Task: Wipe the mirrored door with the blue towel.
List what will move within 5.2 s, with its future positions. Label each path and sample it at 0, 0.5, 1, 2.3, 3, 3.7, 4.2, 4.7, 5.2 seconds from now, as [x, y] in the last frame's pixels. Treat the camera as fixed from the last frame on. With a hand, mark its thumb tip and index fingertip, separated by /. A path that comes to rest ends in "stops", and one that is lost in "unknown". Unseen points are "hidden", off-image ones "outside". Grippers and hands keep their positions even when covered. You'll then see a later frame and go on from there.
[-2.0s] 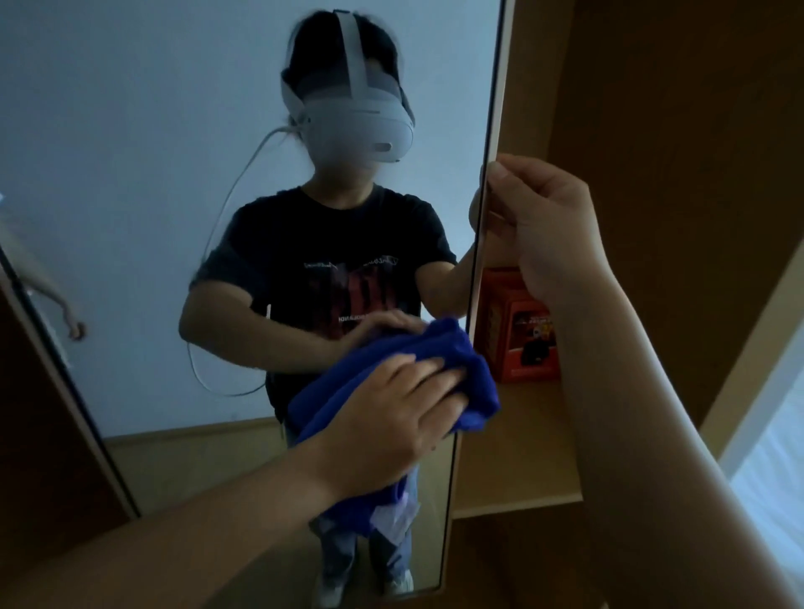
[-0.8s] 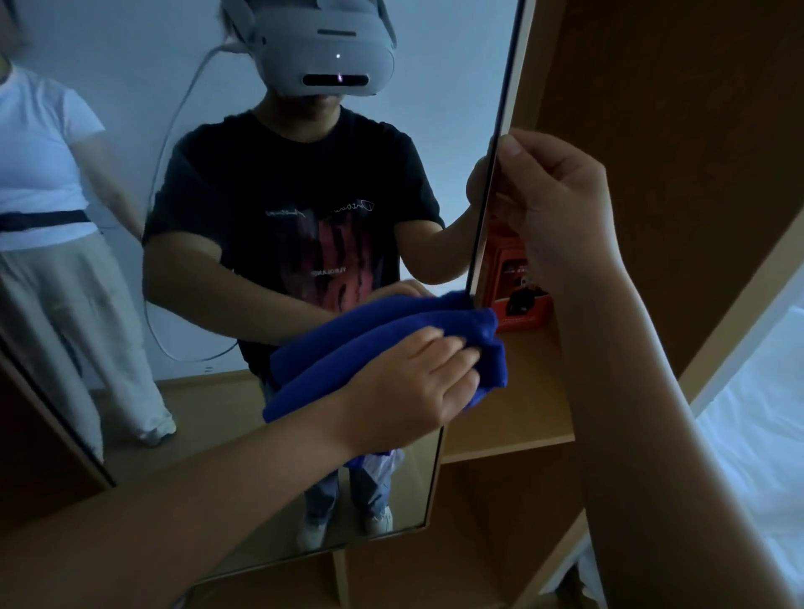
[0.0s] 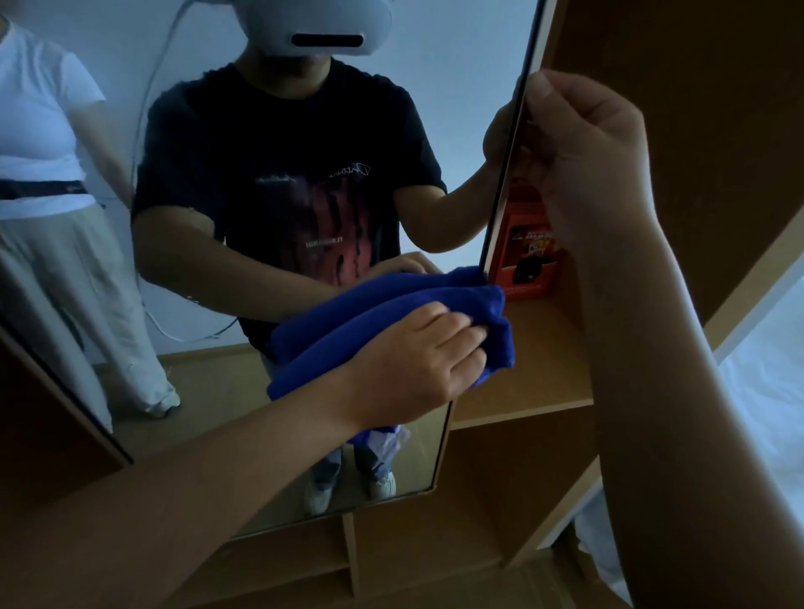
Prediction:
blue towel: [400, 339] [403, 392] [408, 374] [416, 352] [425, 415] [358, 269] hidden hidden outside
left hand: [466, 352]/[471, 345] [466, 406]/[454, 415] [459, 379]/[453, 397] [476, 355]/[463, 382] [441, 329]/[464, 324] unknown
right hand: [527, 88]/[505, 101] [526, 89]/[506, 105] [526, 87]/[507, 101] [524, 112]/[509, 101] [517, 304]/[512, 275] [287, 278]/[362, 142] unknown

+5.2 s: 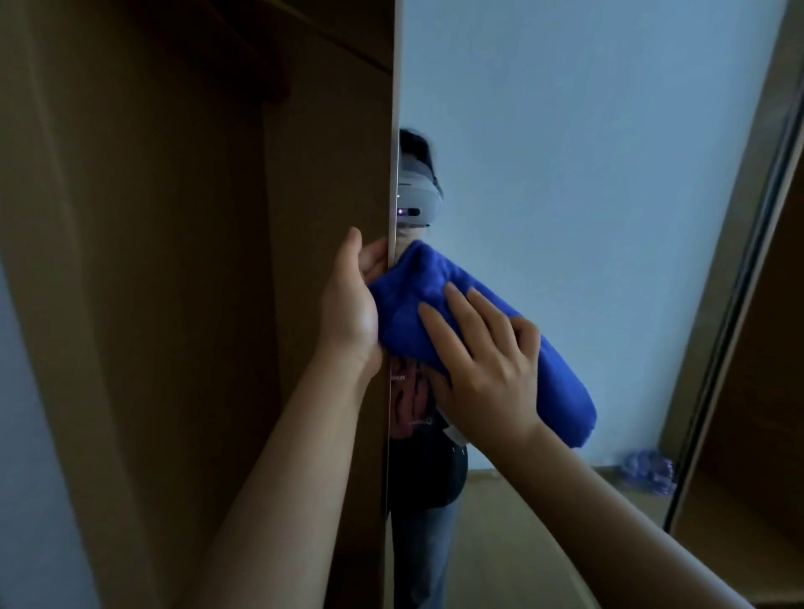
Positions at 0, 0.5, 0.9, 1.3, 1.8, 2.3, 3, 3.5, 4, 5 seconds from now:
blue towel: [477, 342] [483, 239] [480, 316] [491, 312] [481, 320] [485, 402] [481, 387] [515, 290] [470, 462] [491, 447]
left hand: [364, 227]/[415, 239] [378, 228]/[413, 232] [386, 260]/[415, 258] [383, 234]/[418, 248] [382, 231]/[426, 254] [382, 239]/[398, 275] [384, 249]/[401, 285] [383, 261]/[416, 281] [384, 273]/[405, 297] [383, 356]/[411, 364]
right hand: [432, 335]/[431, 298] [420, 241]/[415, 212] [417, 317]/[414, 307] [397, 313]/[415, 293] [393, 313]/[415, 300] [404, 409]/[414, 397] [397, 379]/[410, 374] [423, 280]/[435, 271] [401, 456]/[399, 455] [412, 452]/[415, 440]

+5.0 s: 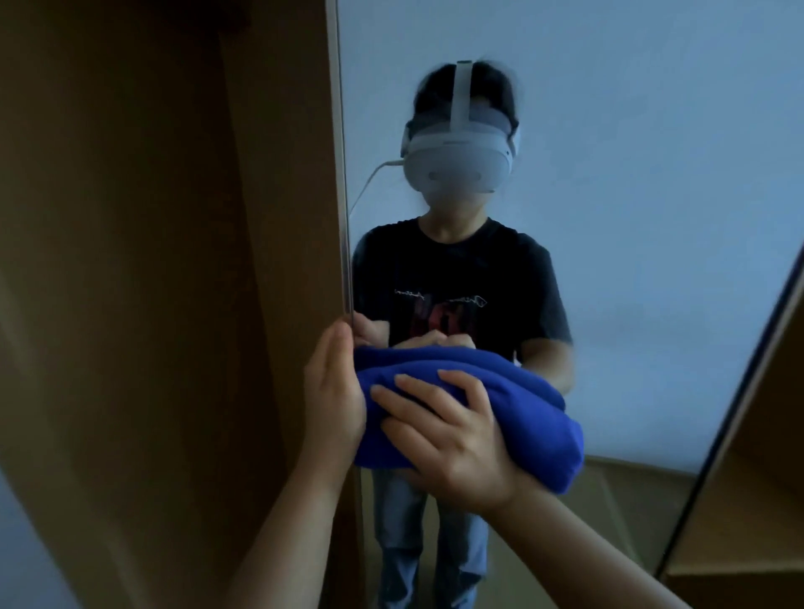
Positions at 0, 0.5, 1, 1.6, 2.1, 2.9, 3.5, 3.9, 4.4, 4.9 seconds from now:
blue towel: [471, 421] [549, 249] [475, 453] [459, 334] [461, 483] [460, 489] [455, 492] [457, 497] stops
left hand: [344, 320]/[379, 328] [335, 327]/[378, 319] [350, 304]/[382, 306] [320, 326]/[362, 322] [331, 335]/[371, 351] [338, 344]/[351, 338] [341, 364]/[368, 373] [344, 369]/[366, 387] [343, 375]/[370, 377] [341, 380]/[373, 392]
right hand: [380, 428]/[384, 415] [455, 222]/[473, 223] [387, 447]/[396, 452] [374, 313]/[373, 284] [384, 484]/[372, 473] [367, 487]/[372, 478] [361, 479]/[369, 471] [362, 478]/[373, 478] [357, 470]/[368, 464] [360, 476]/[370, 473]

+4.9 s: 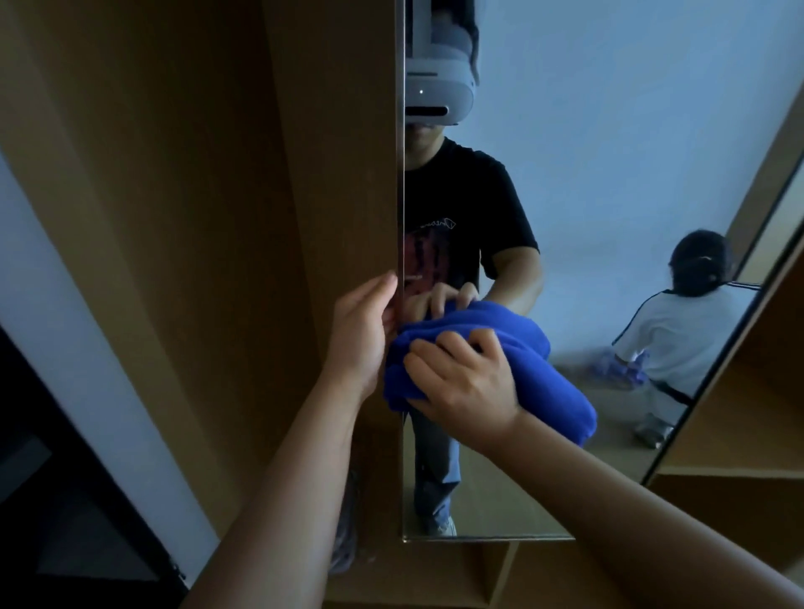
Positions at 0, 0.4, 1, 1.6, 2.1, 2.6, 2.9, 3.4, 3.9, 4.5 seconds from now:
blue towel: [492, 380] [490, 361] [489, 410] [524, 340] [480, 387] [489, 440] [496, 372] [494, 484] [500, 409] [526, 481]
left hand: [392, 275]/[421, 284] [393, 276]/[419, 279] [394, 273]/[406, 267] [390, 325]/[415, 319] [380, 339]/[412, 339] [395, 343]/[411, 342] [401, 363]/[419, 349] [404, 354]/[403, 344] [408, 408]/[412, 387] [404, 386]/[416, 374]
right hand: [407, 359]/[415, 357] [404, 342]/[414, 341] [412, 393]/[417, 385] [457, 306]/[464, 277] [409, 372]/[406, 353] [425, 424]/[414, 411] [429, 348]/[425, 327] [435, 471]/[421, 468] [441, 389]/[435, 368] [467, 484]/[450, 478]

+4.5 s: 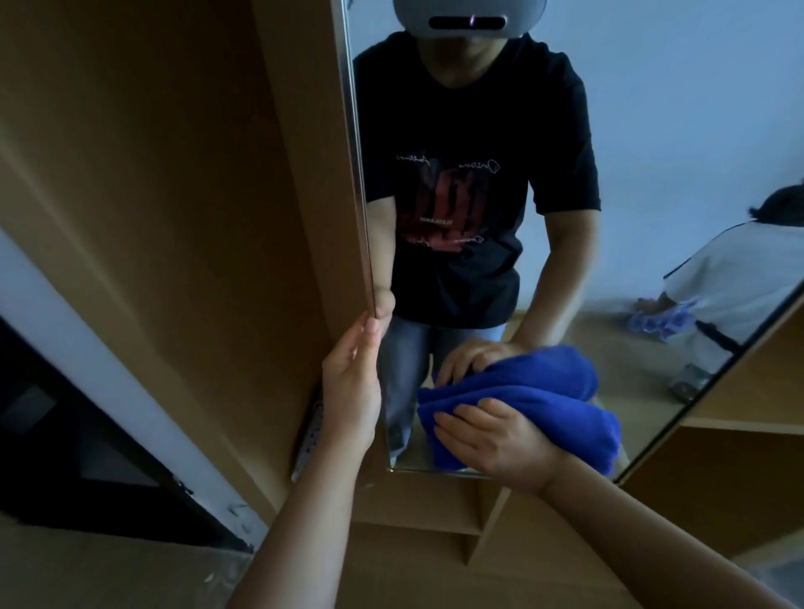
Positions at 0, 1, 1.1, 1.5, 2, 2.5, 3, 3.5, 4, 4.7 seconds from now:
blue towel: [521, 429] [515, 428] [515, 439] [603, 308] [570, 384] [564, 451] [668, 343] [626, 410] [617, 439] [731, 420]
left hand: [378, 317]/[390, 303] [372, 319]/[383, 306] [373, 317]/[381, 304] [373, 363]/[375, 351] [376, 366]/[385, 353] [376, 361]/[369, 348] [498, 412]/[487, 409] [553, 377]/[593, 394] [551, 408]/[579, 411] [488, 399]/[498, 405]
right hand: [453, 429]/[436, 422] [449, 421]/[433, 413] [451, 436]/[433, 427] [554, 284]/[557, 244] [500, 374]/[491, 351] [522, 422]/[507, 409] [590, 331]/[599, 309] [561, 407]/[553, 385] [570, 477]/[552, 434] [742, 400]/outside

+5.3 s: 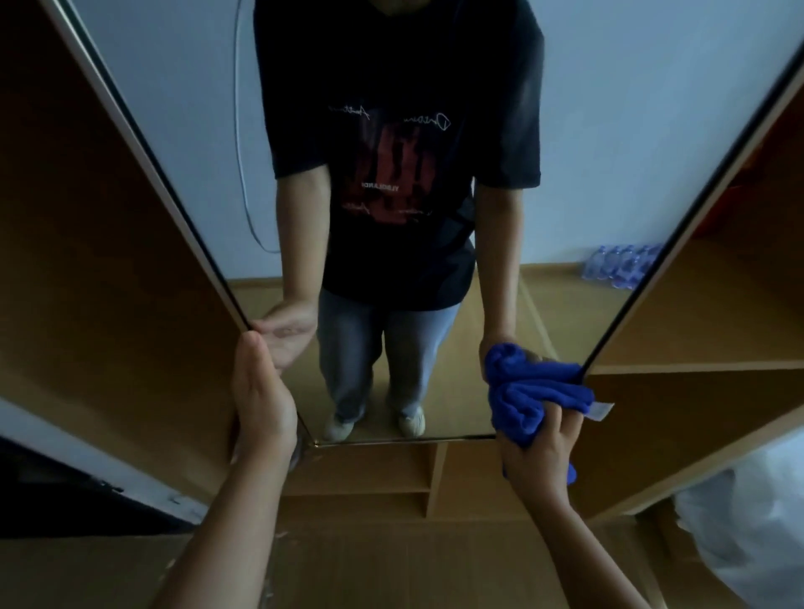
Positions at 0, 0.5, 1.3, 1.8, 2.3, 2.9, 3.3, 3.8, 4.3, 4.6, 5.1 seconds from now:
blue towel: [538, 412] [551, 442] [432, 426] [324, 435] [306, 404] [355, 455] [421, 456] [514, 454] [524, 487] [445, 387] hidden
left hand: [245, 333]/[255, 311] [261, 348]/[267, 342] [274, 372]/[299, 353] [279, 359]/[317, 363] [280, 376]/[309, 377] [278, 370]/[296, 364] [278, 367]/[290, 361] [277, 378]/[282, 375] [278, 370]/[289, 365] [217, 277]/[228, 251] outside
right hand: [498, 429]/[527, 402] [561, 426]/[602, 407] [388, 418]/[442, 404] [293, 434]/[306, 408] [286, 403]/[310, 375] [328, 460]/[325, 433] [393, 460]/[387, 430] [490, 489]/[476, 436] [513, 454]/[506, 421] [463, 365]/[461, 322] unknown

